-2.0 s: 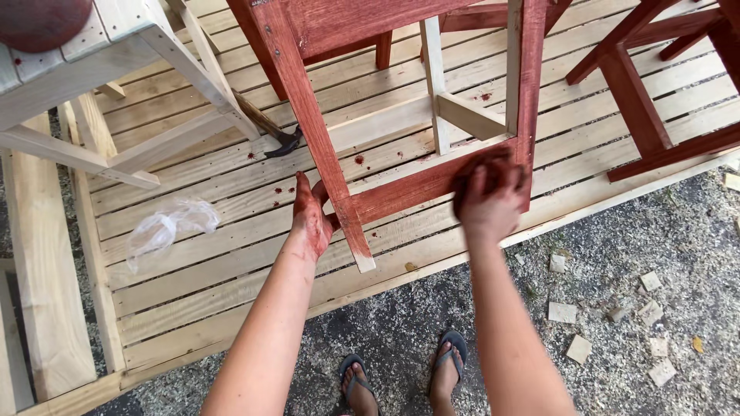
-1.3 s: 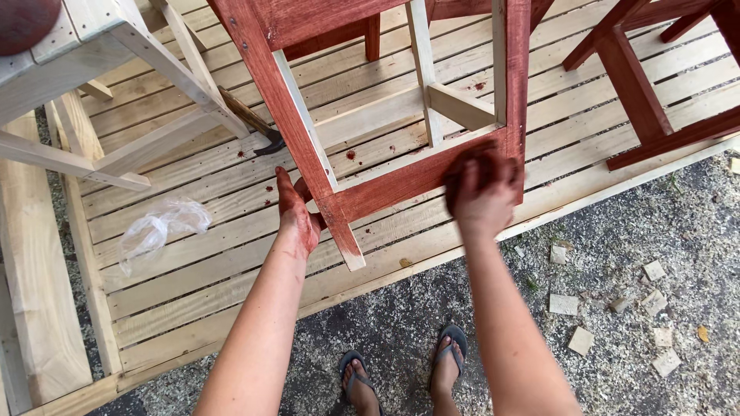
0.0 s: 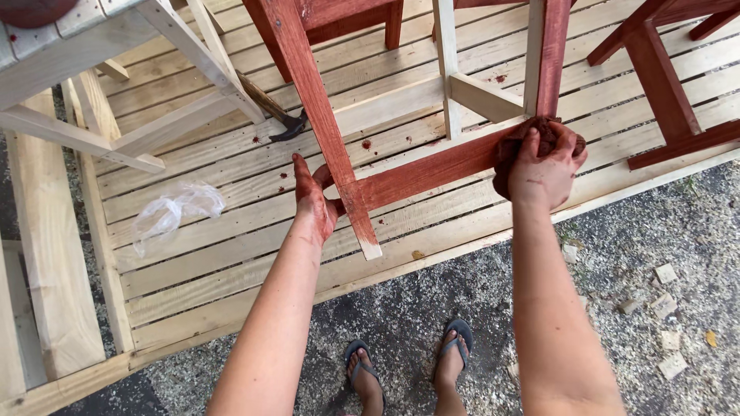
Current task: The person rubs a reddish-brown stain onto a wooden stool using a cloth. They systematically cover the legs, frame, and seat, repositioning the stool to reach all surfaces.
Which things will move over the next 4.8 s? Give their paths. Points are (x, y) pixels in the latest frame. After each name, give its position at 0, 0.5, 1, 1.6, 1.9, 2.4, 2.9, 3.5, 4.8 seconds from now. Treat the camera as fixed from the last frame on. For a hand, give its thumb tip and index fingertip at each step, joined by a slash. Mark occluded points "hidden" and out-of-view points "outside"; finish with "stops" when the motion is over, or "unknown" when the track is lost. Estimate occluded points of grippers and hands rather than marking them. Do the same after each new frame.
dark reddish-brown cloth: (523, 153) (387, 190) (403, 242) (388, 220) (429, 222) (469, 135) (430, 93) (520, 11) (487, 40)
left hand: (292, 157)/(342, 163) (298, 160)/(340, 153) (290, 164)/(330, 158) (278, 164)/(316, 158) (346, 158)/(348, 149) (478, 144)/(461, 106) outside outside (458, 7)/outside
right hand: (534, 130)/(556, 124) (370, 200)/(375, 178) (394, 256)/(391, 238) (380, 233)/(373, 216) (426, 225)/(428, 202) (491, 122)/(504, 75) (443, 69)/(453, 47) outside (578, 9)/outside

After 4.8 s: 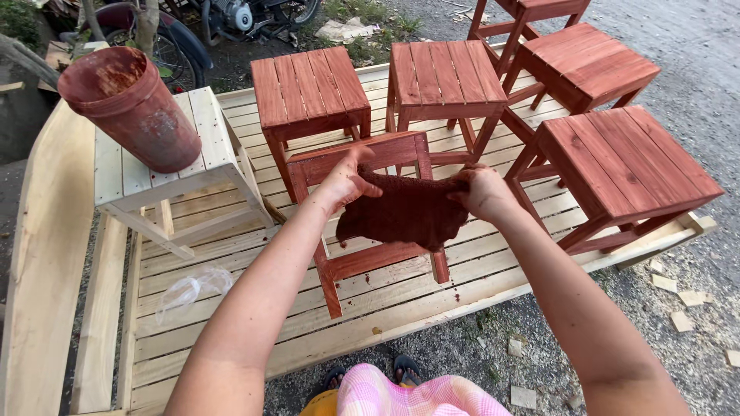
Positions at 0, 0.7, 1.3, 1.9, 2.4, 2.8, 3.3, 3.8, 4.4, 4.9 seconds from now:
dark reddish-brown cloth: (402, 210) (401, 202) (386, 214) (392, 190) (376, 210) (384, 244) (422, 225) (416, 226) (424, 232) (356, 248)
left hand: (382, 195)/(378, 162) (344, 167)/(348, 163) (384, 202)/(399, 159) (353, 180)/(346, 189) (360, 196)/(369, 202) (383, 220)/(376, 218) (301, 204)/(295, 206) (273, 214)/(305, 224) (279, 216)/(309, 228) (280, 217)/(318, 228)
right hand: (452, 198)/(455, 177) (427, 181)/(416, 176) (388, 182)/(389, 136) (386, 157)/(382, 156) (395, 191)/(393, 187) (415, 233)/(391, 226) (429, 225)/(422, 214) (417, 220)/(416, 210) (427, 229)/(430, 219) (345, 249)/(352, 241)

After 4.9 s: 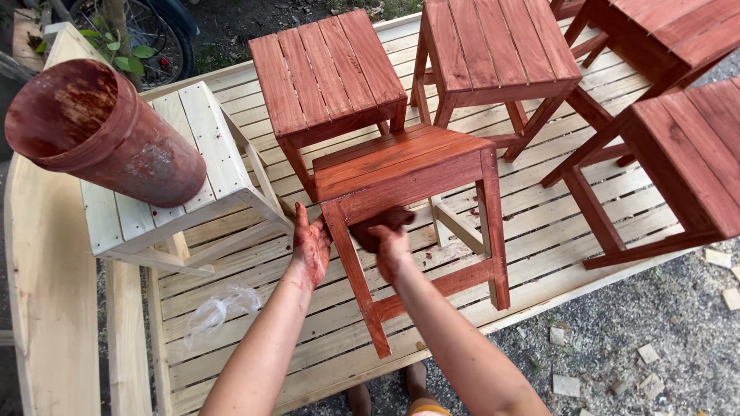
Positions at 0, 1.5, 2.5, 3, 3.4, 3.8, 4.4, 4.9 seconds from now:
dark reddish-brown cloth: (380, 226) (391, 227) (417, 236) (416, 230) (445, 212) (473, 198) (456, 205) (401, 220)
left hand: (296, 205)/(337, 209) (305, 199)/(349, 201) (329, 204)/(362, 203) (338, 192)/(364, 194) (331, 193)/(351, 199) (313, 182)/(330, 189) (293, 192)/(317, 196) (303, 207)/(318, 209)
right hand: (369, 228)/(375, 218) (392, 226)/(387, 217) (419, 237)/(409, 225) (413, 235)/(412, 226) (447, 206)/(436, 198) (479, 197)/(479, 179) (463, 198)/(453, 187) (405, 223)/(410, 203)

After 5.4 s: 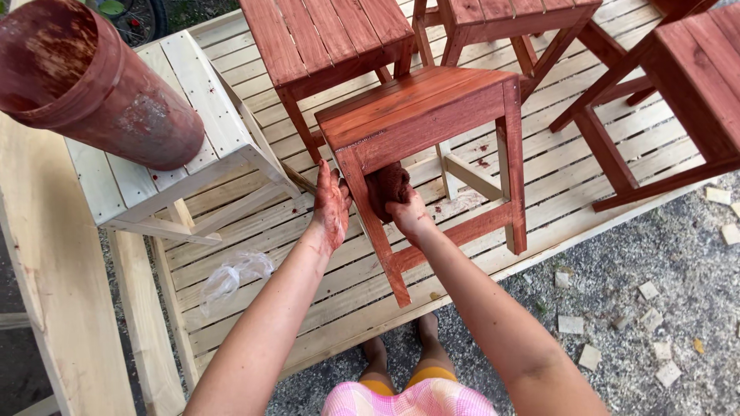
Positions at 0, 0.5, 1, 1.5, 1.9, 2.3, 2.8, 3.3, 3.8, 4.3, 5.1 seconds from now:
dark reddish-brown cloth: (388, 188) (394, 228) (370, 185) (348, 239) (332, 196) (358, 234) (360, 239) (384, 232) (380, 229) (371, 235) (388, 222)
left hand: (320, 162)/(336, 162) (326, 165)/(337, 162) (305, 178)/(331, 177) (272, 190)/(303, 185) (270, 195)/(303, 188) (290, 191)/(310, 187) (288, 189)/(304, 186) (289, 197)/(310, 188) (298, 192)/(314, 186) (301, 191)/(309, 188) (322, 195)/(321, 176)
right hand: (387, 206)/(385, 183) (408, 254)/(394, 235) (371, 190)/(366, 176) (363, 255)/(345, 235) (334, 209)/(324, 194) (377, 249)/(357, 235) (365, 243)/(360, 235) (391, 235)/(374, 231) (387, 258)/(369, 261) (375, 248)/(370, 247) (393, 234)/(379, 229)

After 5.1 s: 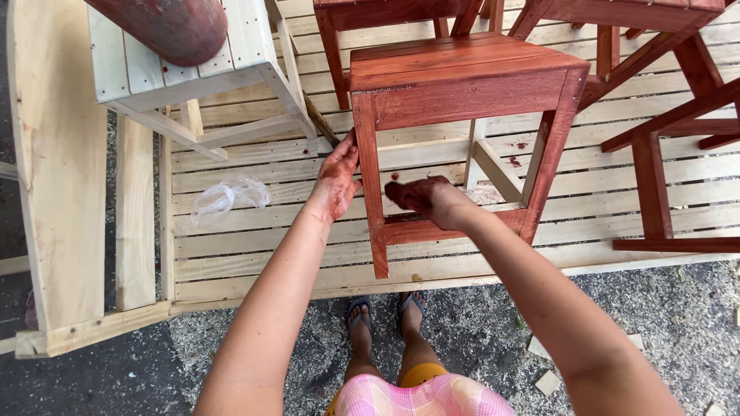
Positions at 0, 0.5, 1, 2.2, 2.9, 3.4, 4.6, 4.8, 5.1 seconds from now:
dark reddish-brown cloth: (414, 194) (408, 209) (402, 212) (427, 203) (504, 200) (426, 214) (418, 216) stops
left hand: (356, 145)/(361, 127) (363, 156)/(359, 127) (369, 152)/(368, 131) (374, 139)/(379, 122) (373, 155)/(372, 135) (364, 155)/(369, 136) (367, 171)/(373, 151) (375, 172)/(379, 146) (379, 163)/(386, 149)
right hand: (415, 207)/(402, 198) (409, 236)/(391, 230) (406, 224)/(386, 210) (409, 219)/(404, 207) (494, 214)/(483, 202) (439, 238)/(419, 216) (408, 227)/(398, 224) (428, 236)/(407, 230) (423, 227)/(404, 217)

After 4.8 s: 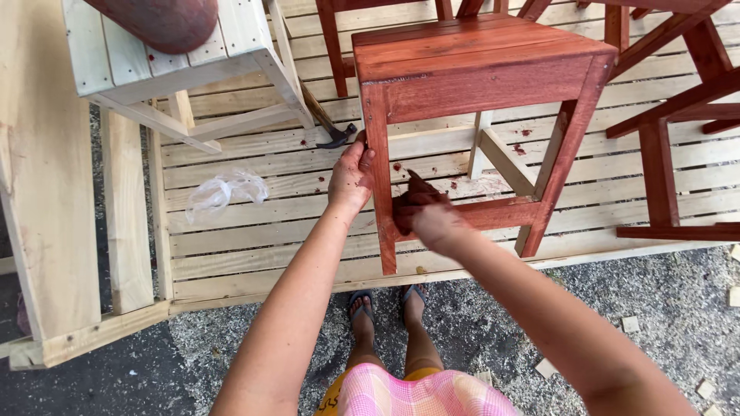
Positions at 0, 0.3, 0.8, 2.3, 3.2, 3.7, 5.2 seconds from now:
dark reddish-brown cloth: (415, 202) (417, 200) (417, 212) (501, 197) (469, 162) (482, 104) (486, 124)
left hand: (372, 159)/(376, 132) (376, 149)/(383, 134) (371, 157)/(376, 140) (362, 151)/(366, 148) (482, 142)/(479, 130) (492, 122)/(488, 79) (488, 150)/(482, 140)
right hand: (427, 223)/(405, 216) (421, 213)/(401, 204) (409, 237)/(396, 200) (523, 225)/(505, 197) (515, 141)/(510, 114) (557, 123)/(539, 120) (578, 156)/(563, 152)

